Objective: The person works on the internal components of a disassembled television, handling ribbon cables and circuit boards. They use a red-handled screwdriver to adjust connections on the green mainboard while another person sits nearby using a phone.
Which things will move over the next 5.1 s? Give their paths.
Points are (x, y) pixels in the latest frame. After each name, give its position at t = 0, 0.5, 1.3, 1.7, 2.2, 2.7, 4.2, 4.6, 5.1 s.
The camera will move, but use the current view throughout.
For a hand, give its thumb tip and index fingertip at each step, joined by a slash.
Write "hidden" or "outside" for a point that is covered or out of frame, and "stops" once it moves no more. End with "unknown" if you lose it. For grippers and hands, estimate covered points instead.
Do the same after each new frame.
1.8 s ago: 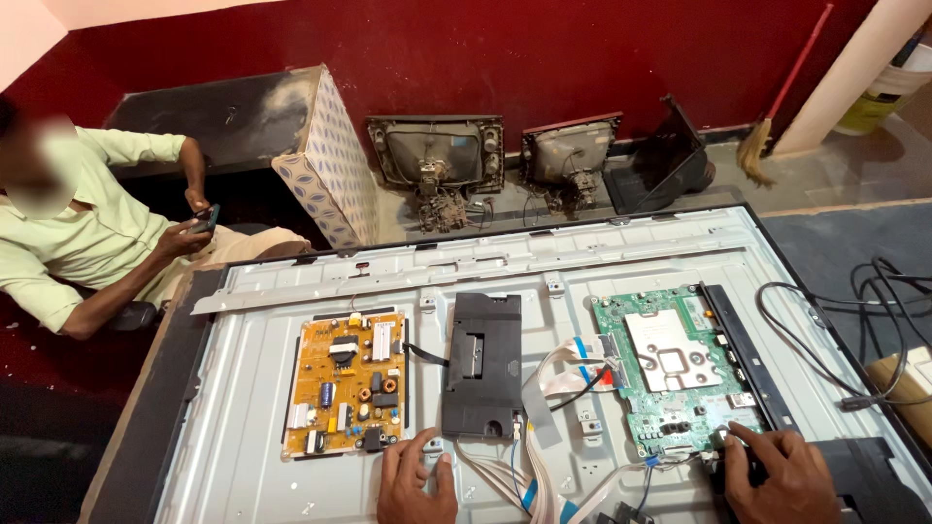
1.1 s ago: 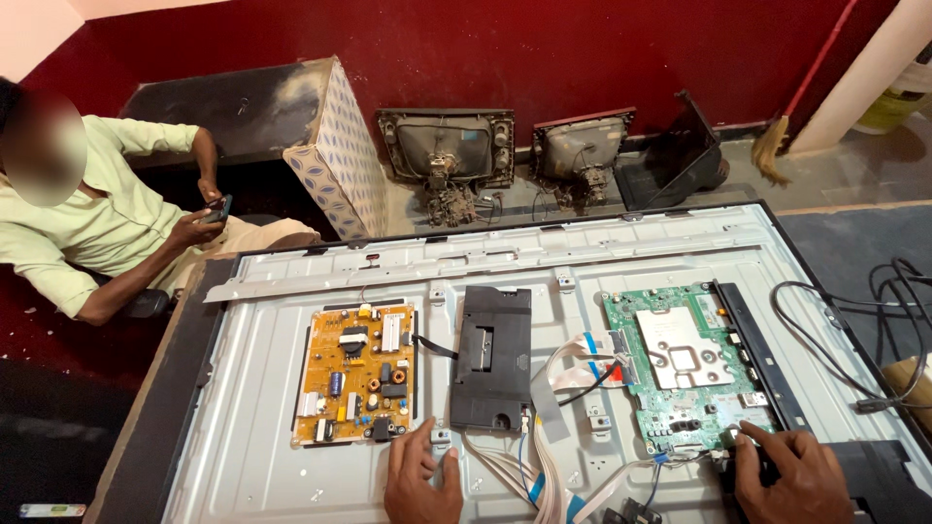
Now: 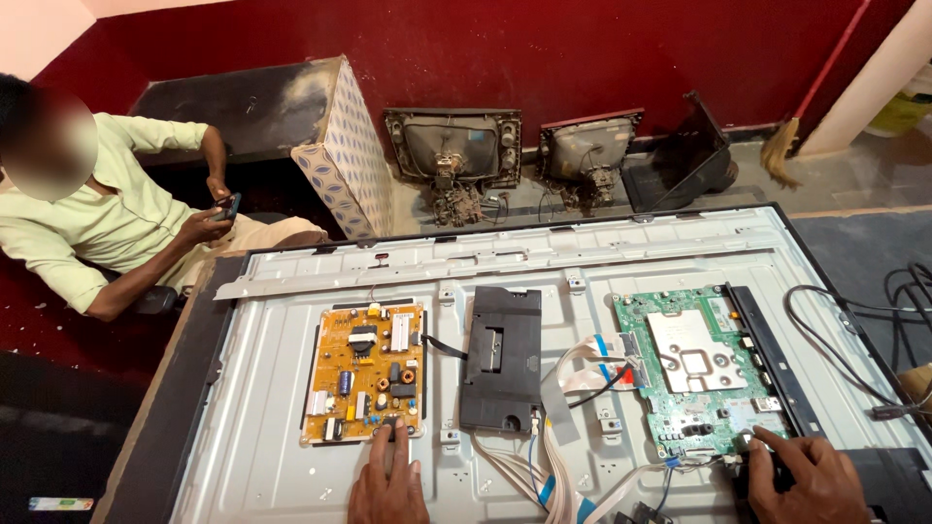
left hand: (413, 467)/(401, 423) (412, 464)/(400, 426) (413, 465)/(398, 422) (439, 459)/(432, 427) (441, 457)/(434, 423) (439, 459)/(431, 424) (442, 457)/(426, 431) (445, 459)/(421, 434) (444, 457)/(419, 434)
right hand: (755, 452)/(761, 434) (747, 447)/(753, 433) (751, 441)/(760, 418) (667, 420)/(675, 380) (654, 426)/(660, 387) (674, 403)/(691, 366) (681, 433)/(695, 370) (693, 423)/(697, 383) (731, 385)/(736, 348)

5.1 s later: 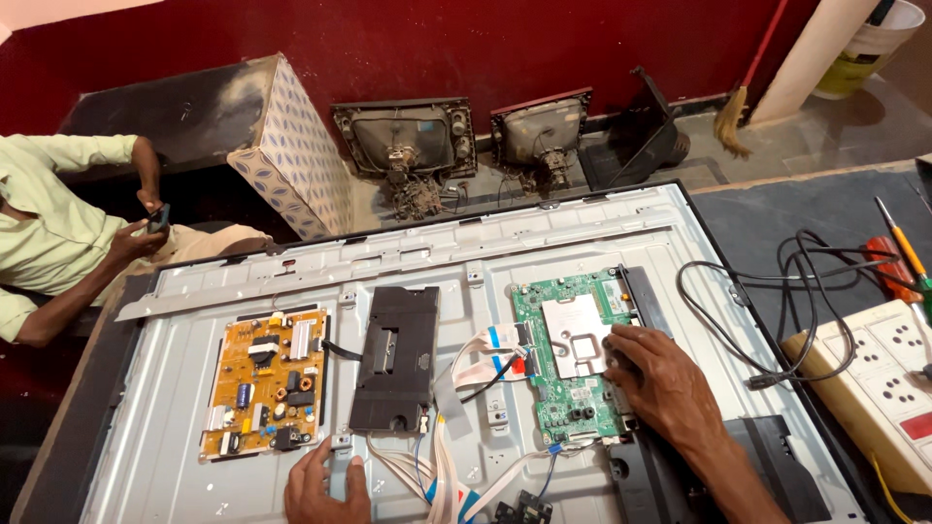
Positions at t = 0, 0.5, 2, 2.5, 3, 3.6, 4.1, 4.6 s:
right hand: (608, 373)/(613, 336) (609, 374)/(610, 346) outside/(654, 426) (695, 514)/(639, 446) (700, 518)/(648, 454) (657, 398)/(657, 378) (646, 398)/(650, 376) (644, 398)/(649, 376)

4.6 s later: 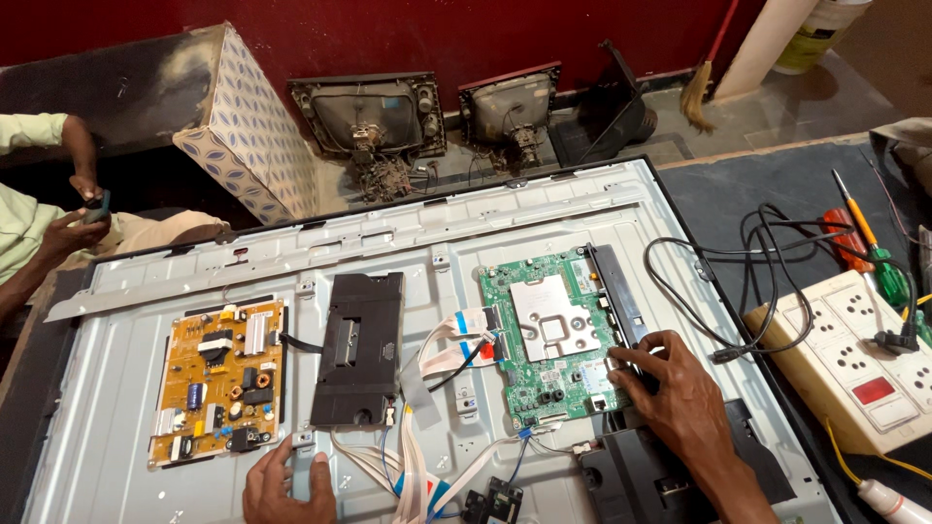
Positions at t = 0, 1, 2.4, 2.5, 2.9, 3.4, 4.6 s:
right hand: (612, 377)/(617, 355) (613, 377)/(618, 355) (617, 359)/(615, 322) (607, 358)/(603, 318) (594, 353)/(573, 324) (594, 352)/(574, 327) (536, 382)/(529, 332)

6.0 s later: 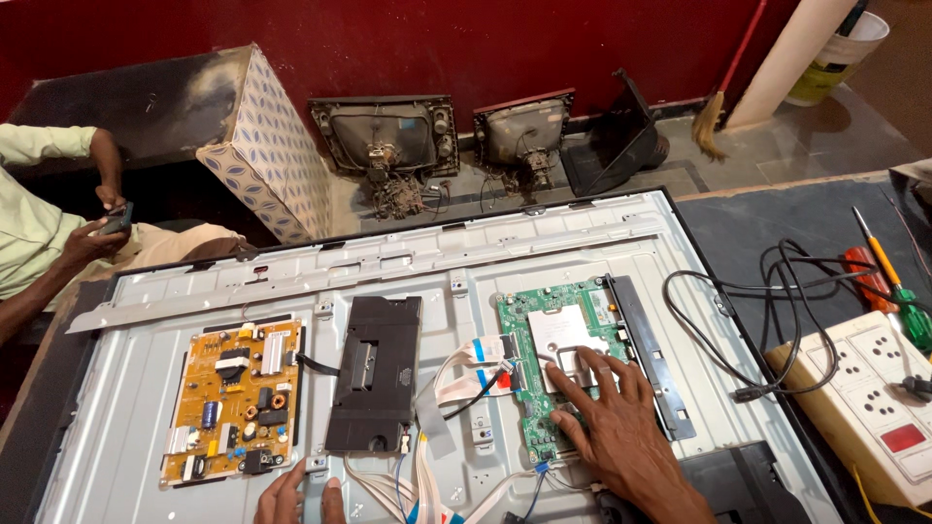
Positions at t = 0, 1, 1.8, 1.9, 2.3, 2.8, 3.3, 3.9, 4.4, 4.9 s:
left hand: (331, 481)/(305, 464) (331, 480)/(302, 462) (333, 472)/(311, 456) (334, 471)/(311, 455) (333, 477)/(306, 458) (332, 478)/(304, 461) (331, 483)/(306, 466) (335, 482)/(308, 463) (342, 483)/(310, 459) (288, 513)/(267, 482)
right hand: (555, 417)/(548, 364) (518, 351)/(543, 293) (517, 351)/(543, 293) (517, 351)/(543, 293) (516, 351)/(542, 296) (515, 350)/(541, 295) (515, 351)/(541, 296) (519, 352)/(541, 297) (525, 364)/(544, 310) (509, 405)/(533, 360)

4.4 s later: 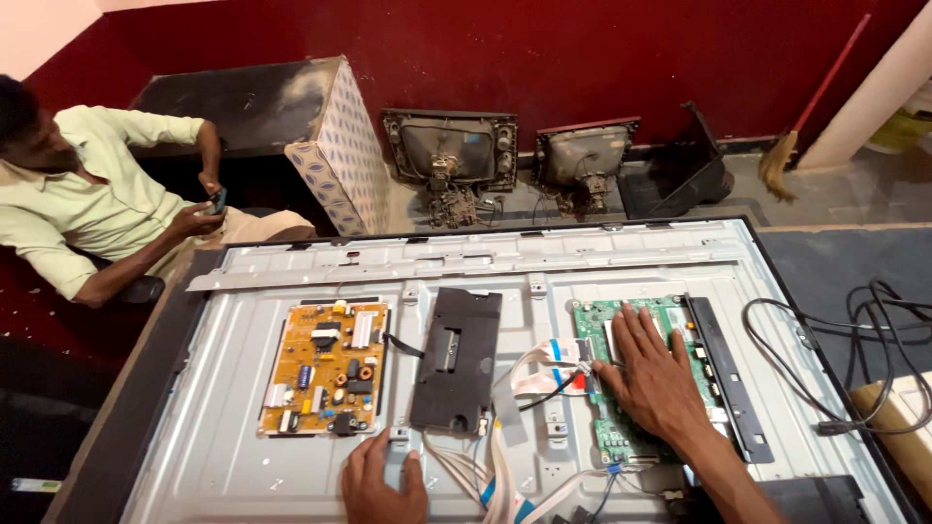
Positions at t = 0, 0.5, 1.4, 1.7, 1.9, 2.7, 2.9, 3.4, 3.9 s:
left hand: (412, 456)/(386, 429) (363, 475)/(347, 443) (245, 485)/(248, 468) (246, 486)/(251, 466) (246, 486)/(252, 467) (249, 485)/(257, 463) (248, 484)/(254, 462) (250, 482)/(249, 431) (267, 472)/(270, 438)
right hand: (598, 365)/(621, 315) (586, 400)/(612, 360) outside/(358, 495) outside/(353, 498) outside/(352, 496) outside/(357, 490) outside/(356, 489) outside/(368, 491) outside/(392, 481)

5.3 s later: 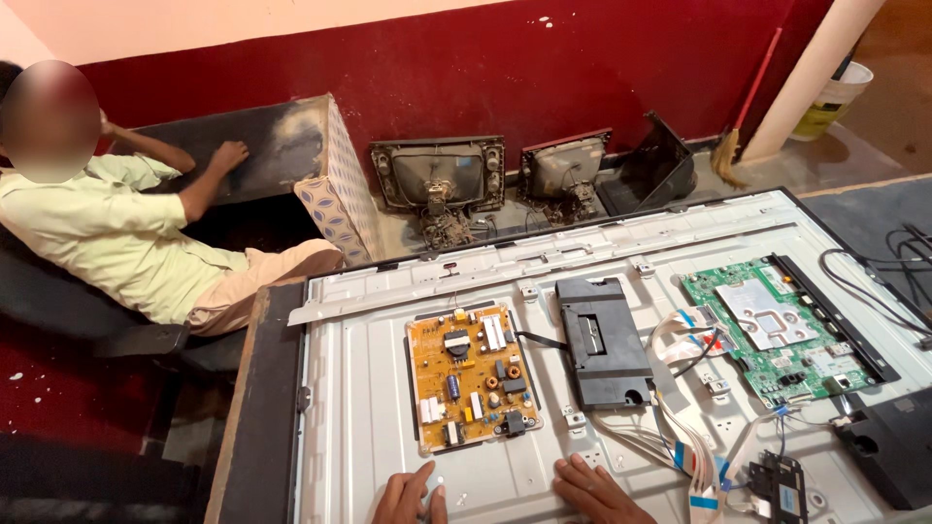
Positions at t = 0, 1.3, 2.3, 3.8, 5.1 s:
left hand: (436, 490)/(428, 462) (434, 496)/(426, 469) (480, 512)/(472, 479) (729, 520)/(715, 480) (691, 471)/(691, 500)
right hand: (568, 515)/(557, 478) outside/(558, 484) outside outside (734, 496)/(726, 459)

